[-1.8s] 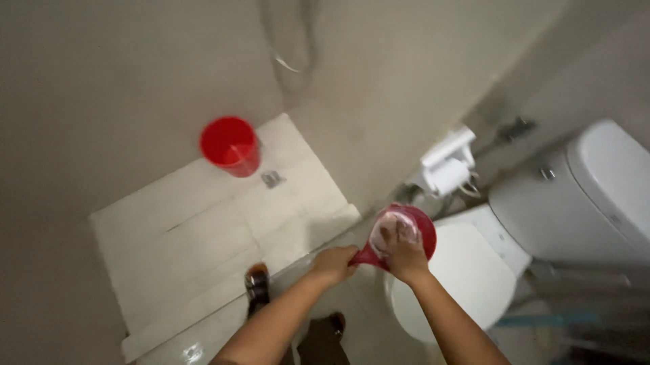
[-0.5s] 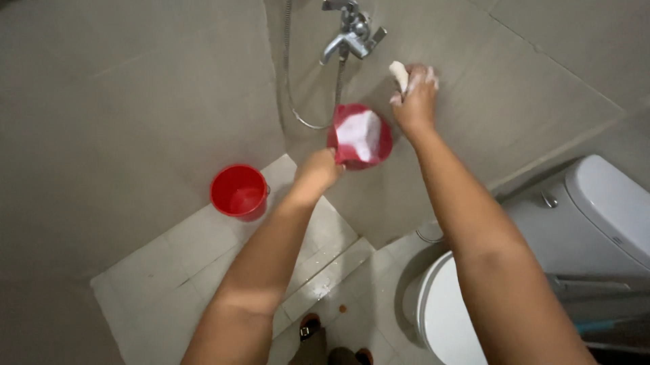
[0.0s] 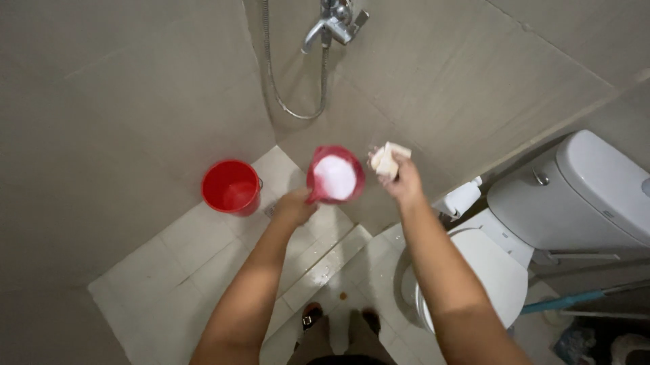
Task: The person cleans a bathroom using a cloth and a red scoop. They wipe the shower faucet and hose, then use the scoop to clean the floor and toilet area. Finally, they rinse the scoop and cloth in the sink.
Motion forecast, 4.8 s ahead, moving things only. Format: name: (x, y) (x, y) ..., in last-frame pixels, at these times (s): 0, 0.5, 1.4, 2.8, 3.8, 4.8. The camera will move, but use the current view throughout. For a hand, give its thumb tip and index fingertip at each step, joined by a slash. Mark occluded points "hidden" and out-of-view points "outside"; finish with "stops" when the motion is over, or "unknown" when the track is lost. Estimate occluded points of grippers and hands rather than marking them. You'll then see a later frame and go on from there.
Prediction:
red plastic scoop: (335, 175) (317, 203) (318, 183) (265, 277) outside outside
soapy cream cloth: (388, 159) (375, 199) (372, 202) (263, 248) outside outside
left hand: (318, 205)/(315, 196) (322, 213)/(316, 218) (325, 220)/(314, 215) (283, 317)/(270, 300) outside outside
right hand: (392, 148)/(384, 148) (378, 194)/(372, 189) (374, 196)/(368, 201) (275, 255)/(262, 253) outside outside

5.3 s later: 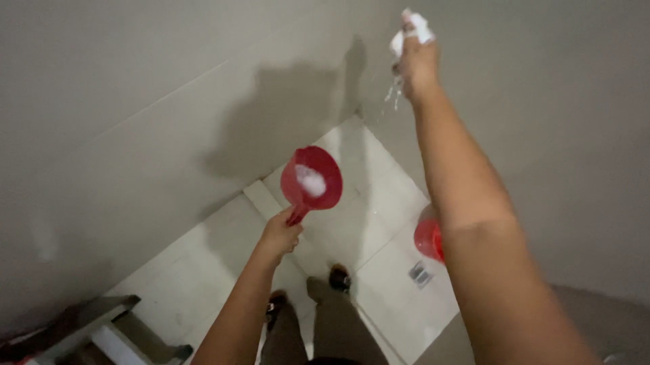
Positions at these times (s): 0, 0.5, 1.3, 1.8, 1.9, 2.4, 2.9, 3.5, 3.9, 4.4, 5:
red plastic scoop: (312, 179) (342, 158) (362, 156) (340, 164) (350, 162) (357, 165) (173, 247) (53, 321) (33, 327) (13, 357) (49, 302)
soapy cream cloth: (410, 35) (418, 72) (378, 109) (406, 79) (388, 103) (360, 156) (174, 187) (83, 244) (96, 289) (31, 293) (132, 181)
left hand: (301, 227)/(298, 206) (333, 206)/(327, 184) (360, 196)/(355, 180) (335, 209)/(326, 189) (341, 208)/(336, 188) (356, 223)/(351, 206) (187, 301)/(179, 285) outside/(78, 358) outside outside (94, 346)/(89, 332)
right hand: (408, 21)/(406, 26) (422, 71)/(415, 64) (378, 100)/(366, 100) (410, 73)/(403, 76) (391, 113)/(385, 103) (356, 175)/(354, 149) (159, 177)/(158, 181) (81, 253)/(75, 242) (95, 307)/(83, 276) outside/(20, 291) (112, 183)/(120, 183)

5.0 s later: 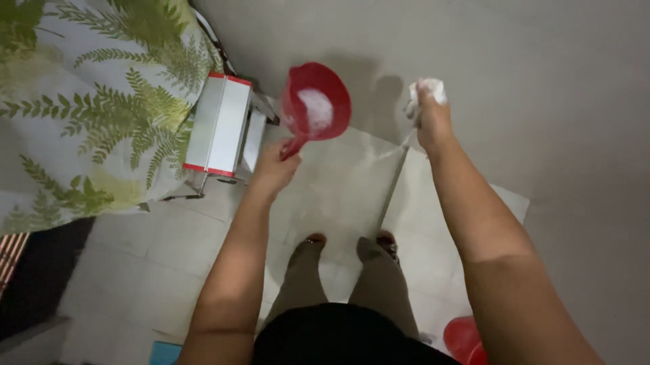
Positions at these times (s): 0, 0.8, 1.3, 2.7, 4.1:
red plastic scoop: (316, 103) (322, 166) (228, 236) outside outside
soapy cream cloth: (426, 95) (327, 147) (230, 204) (156, 351) outside
left hand: (300, 156)/(302, 143) (337, 217)/(325, 203) (270, 271)/(254, 266) outside outside
right hand: (420, 83)/(416, 86) (328, 155)/(321, 142) (233, 208)/(235, 215) (160, 351)/(147, 358) outside

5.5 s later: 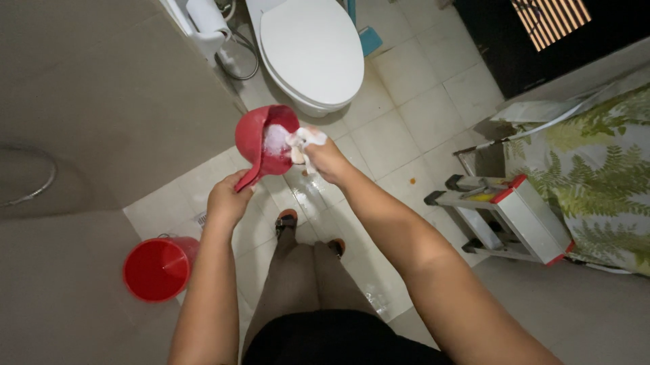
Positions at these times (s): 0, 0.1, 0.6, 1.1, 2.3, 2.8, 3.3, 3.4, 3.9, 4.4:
red plastic scoop: (267, 141) (266, 139) (269, 143) (366, 150) (501, 166) (479, 178) (467, 193) (472, 193) (463, 201) (436, 208)
soapy cream cloth: (304, 145) (308, 143) (315, 141) (361, 154) (591, 184) (516, 195) (456, 228) (451, 228) (452, 240) (419, 247)
left hand: (253, 188)/(247, 171) (252, 187)/(249, 172) (255, 196)/(251, 178) (324, 197)/(325, 173) (448, 199)/(453, 180) (428, 200)/(428, 191) (427, 214)/(430, 217) (444, 208)/(439, 219) (445, 230)/(446, 228) (418, 241)/(416, 232)
right hand: (301, 146)/(293, 135) (301, 141)/(294, 132) (306, 138)/(306, 141) (343, 165)/(351, 144) (588, 170)/(584, 173) (505, 191)/(511, 177) (445, 236)/(460, 235) (453, 238)/(462, 238) (453, 258)/(461, 244) (463, 277)/(464, 274)

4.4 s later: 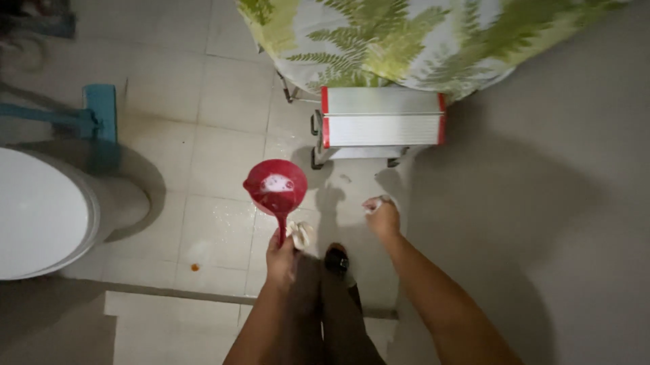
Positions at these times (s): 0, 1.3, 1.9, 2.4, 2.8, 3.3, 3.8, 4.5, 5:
red plastic scoop: (276, 188) (146, 310) outside outside outside outside outside outside outside
soapy cream cloth: (301, 236) (204, 358) outside outside outside outside outside outside outside
left hand: (291, 236)/(286, 226) outside/(180, 347) outside outside outside outside outside outside outside
right hand: (368, 209)/(366, 206) (151, 301)/(136, 296) outside outside outside outside outside outside outside

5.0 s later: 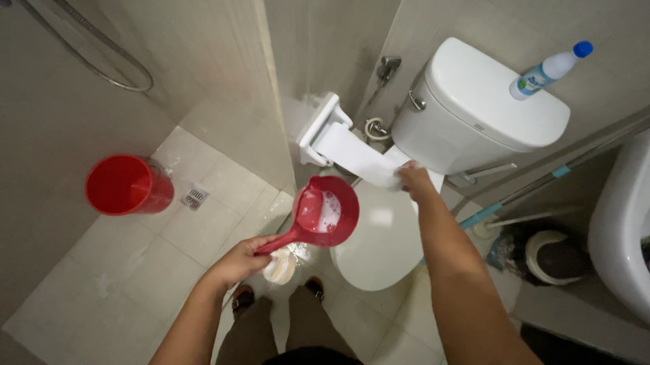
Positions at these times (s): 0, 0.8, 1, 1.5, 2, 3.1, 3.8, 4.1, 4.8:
red plastic scoop: (325, 212) (305, 210) (298, 215) (304, 213) (305, 213) (306, 216) (315, 216) (308, 219) (306, 212)
soapy cream cloth: (279, 267) (263, 271) (258, 279) (263, 278) (264, 277) (266, 278) (275, 276) (270, 282) (271, 273)
white toilet paper roll: (336, 143) (334, 145) (333, 146) (336, 143) (327, 143) (325, 148) (329, 150) (325, 149) (320, 146)
left hand: (272, 260)/(282, 239) (251, 266)/(259, 246) (247, 274)/(256, 253) (252, 272)/(260, 250) (256, 273)/(263, 251) (255, 275)/(263, 251) (262, 272)/(271, 250) (258, 277)/(266, 254) (258, 271)/(265, 247)
right hand: (397, 171)/(401, 169) (373, 159)/(370, 162) (355, 173)/(367, 170) (378, 147)/(388, 144) (341, 154)/(349, 151) (353, 182)/(337, 162) (346, 177)/(352, 161) (349, 168)/(348, 163) (342, 166)/(339, 164)

